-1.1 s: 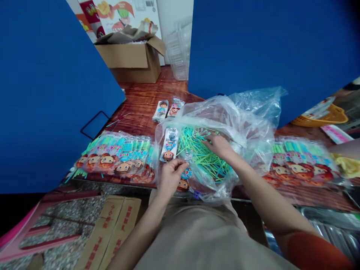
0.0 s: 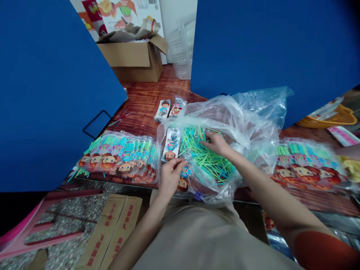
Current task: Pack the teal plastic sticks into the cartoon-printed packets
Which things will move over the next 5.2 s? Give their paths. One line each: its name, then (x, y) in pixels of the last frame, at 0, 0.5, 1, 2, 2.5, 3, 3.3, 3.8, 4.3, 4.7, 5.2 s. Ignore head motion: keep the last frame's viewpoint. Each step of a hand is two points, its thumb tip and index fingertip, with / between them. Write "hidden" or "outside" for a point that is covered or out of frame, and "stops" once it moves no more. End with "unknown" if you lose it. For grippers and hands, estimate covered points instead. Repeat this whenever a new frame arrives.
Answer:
cartoon-printed packet: (184, 175) (183, 176) (186, 175) (188, 176) (192, 180) (194, 182) (192, 179) (182, 175) (183, 175) (184, 175) (190, 176)
bunch of teal and green sticks: hidden hidden (208, 147) (206, 145) (217, 132) (216, 132) (222, 129) (205, 140) (206, 139) (210, 136) (213, 131)
left hand: (186, 162)/(186, 163) (184, 163)/(184, 164) (187, 162)/(187, 163) (190, 162)/(188, 164) (197, 165)/(195, 167) (201, 166)/(197, 167) (197, 165)/(192, 166) (184, 159)/(183, 163) (184, 160)/(184, 162) (186, 161)/(186, 162) (196, 162)/(194, 164)
right hand: (202, 143)/(203, 140) (200, 149)/(202, 149) (200, 144)/(204, 146) (201, 142)/(205, 139) (214, 128)/(215, 130) (210, 132)/(211, 133) (217, 126)/(216, 128) (201, 142)/(204, 142) (200, 143)/(201, 143) (204, 139)/(204, 144) (215, 127)/(210, 133)

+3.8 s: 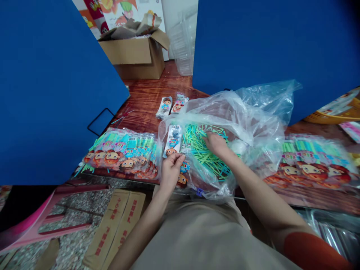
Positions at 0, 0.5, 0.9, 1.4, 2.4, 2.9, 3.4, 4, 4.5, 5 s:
cartoon-printed packet: (183, 172) (184, 171) (185, 172) (191, 172) (194, 169) (193, 169) (193, 169) stops
bunch of teal and green sticks: (207, 137) (208, 136) (212, 133) (215, 127) (207, 132) (205, 133) (206, 133) (198, 140) (194, 149) (192, 158)
left hand: (185, 156)/(184, 159) (185, 157)/(185, 159) (187, 157)/(187, 159) (197, 159)/(195, 160) (198, 155)/(195, 156) (196, 155)/(195, 156) (196, 155)/(195, 156) (196, 153)/(192, 153) stops
right hand: (203, 139)/(206, 138) (202, 140)/(203, 140) (205, 135)/(206, 140) (216, 123)/(211, 129) (205, 129)/(201, 134) (201, 131)/(200, 133) (204, 129)/(203, 132) (199, 132)/(194, 138) (198, 135)/(194, 135) (201, 141)/(193, 134)

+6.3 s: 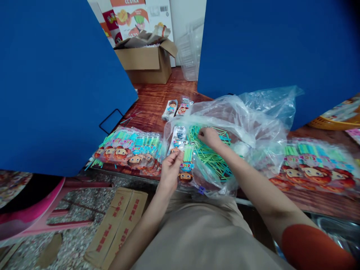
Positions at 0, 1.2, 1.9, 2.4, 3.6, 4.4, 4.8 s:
cartoon-printed packet: (187, 163) (200, 178) (204, 202) (203, 200) (206, 208) (205, 205) (203, 196)
bunch of teal and green sticks: (187, 155) (203, 170) (207, 192) (204, 191) (207, 199) (206, 196) (204, 190)
left hand: (184, 153)/(185, 155) (202, 165)/(201, 168) (209, 189)/(206, 186) (213, 204)/(206, 196) (213, 208)/(208, 199) (211, 203)/(207, 198) (204, 191)/(202, 190)
right hand: (201, 136)/(199, 137) (208, 154)/(210, 153) (209, 179)/(208, 179) (205, 196)/(207, 170) (211, 199)/(214, 177) (208, 195)/(211, 173) (202, 187)/(205, 169)

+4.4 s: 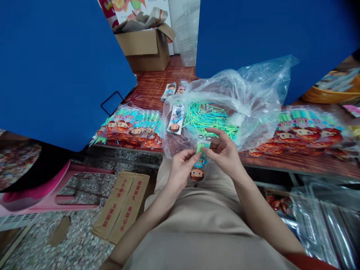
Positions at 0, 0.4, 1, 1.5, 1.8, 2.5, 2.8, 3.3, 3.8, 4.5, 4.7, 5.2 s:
cartoon-printed packet: (200, 158) (198, 152) (186, 135) (184, 128) (187, 128) (192, 130) (192, 130) (193, 129) (192, 128) (130, 123) stops
bunch of teal and green sticks: (201, 151) (199, 148) (188, 130) (187, 123) (191, 124) (195, 126) (196, 126) (197, 124) (196, 123) (133, 116) hidden hidden
single green stick: hidden hidden hidden (196, 104) (203, 93) (205, 97) (213, 94) (202, 108) (197, 118) hidden hidden hidden
left hand: (205, 153)/(201, 154) (199, 148)/(198, 150) (185, 129)/(186, 134) (184, 121)/(183, 125) (188, 120)/(187, 125) (193, 121)/(192, 127) (193, 122)/(193, 126) (195, 120)/(194, 125) (193, 117)/(193, 124) (136, 118)/(130, 112) (137, 119)/(136, 119) (137, 122)/(137, 122)
right hand: (202, 149)/(205, 131) (197, 144)/(200, 130) (197, 112)/(196, 112) (195, 102)/(195, 105) (202, 89)/(205, 92) (204, 96)/(207, 96) (211, 91)/(216, 93) (202, 106)/(205, 103) (201, 114)/(200, 113) (192, 123)/(192, 124) (193, 122)/(192, 124) (187, 123)/(186, 125)

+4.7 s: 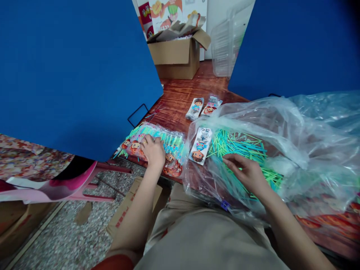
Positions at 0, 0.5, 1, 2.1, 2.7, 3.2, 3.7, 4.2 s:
cartoon-printed packet: (200, 145) (200, 145) (200, 145) (209, 137) (220, 173) (207, 168) (207, 169) (210, 169)
left hand: (161, 141)/(160, 140) (160, 144)/(160, 142) (162, 141)/(160, 139) (218, 145)/(213, 139) (229, 160)/(222, 161) (210, 155)/(206, 154) (210, 155)/(207, 155) (214, 157)/(210, 157)
right hand: (225, 162)/(222, 161) (218, 161)/(215, 161) (211, 134)/(210, 130) (226, 138)/(225, 143) (239, 152)/(236, 158) (247, 148)/(242, 145) (243, 154)/(239, 145) (243, 147)/(241, 146)

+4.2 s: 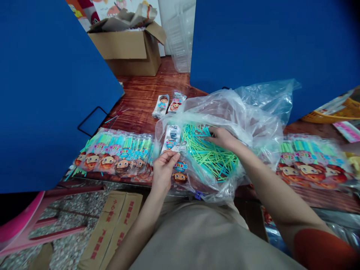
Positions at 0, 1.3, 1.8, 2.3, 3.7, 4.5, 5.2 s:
cartoon-printed packet: (181, 167) (186, 170) (189, 173) (196, 174) (194, 167) (196, 165) (195, 164)
bunch of teal and green sticks: (206, 135) (219, 130) (217, 132) (213, 133) (197, 155) stops
left hand: (181, 155)/(178, 156) (187, 157)/(185, 158) (192, 159)/(191, 161) (199, 161)/(195, 162) (196, 153)/(192, 153) (205, 165)/(197, 160) (204, 165)/(198, 164)
right hand: (207, 139)/(207, 138) (215, 126)/(209, 133) (217, 123)/(218, 127) (212, 130)/(210, 131) (203, 141)/(197, 144) (201, 146)/(200, 147) (199, 160)/(197, 141)

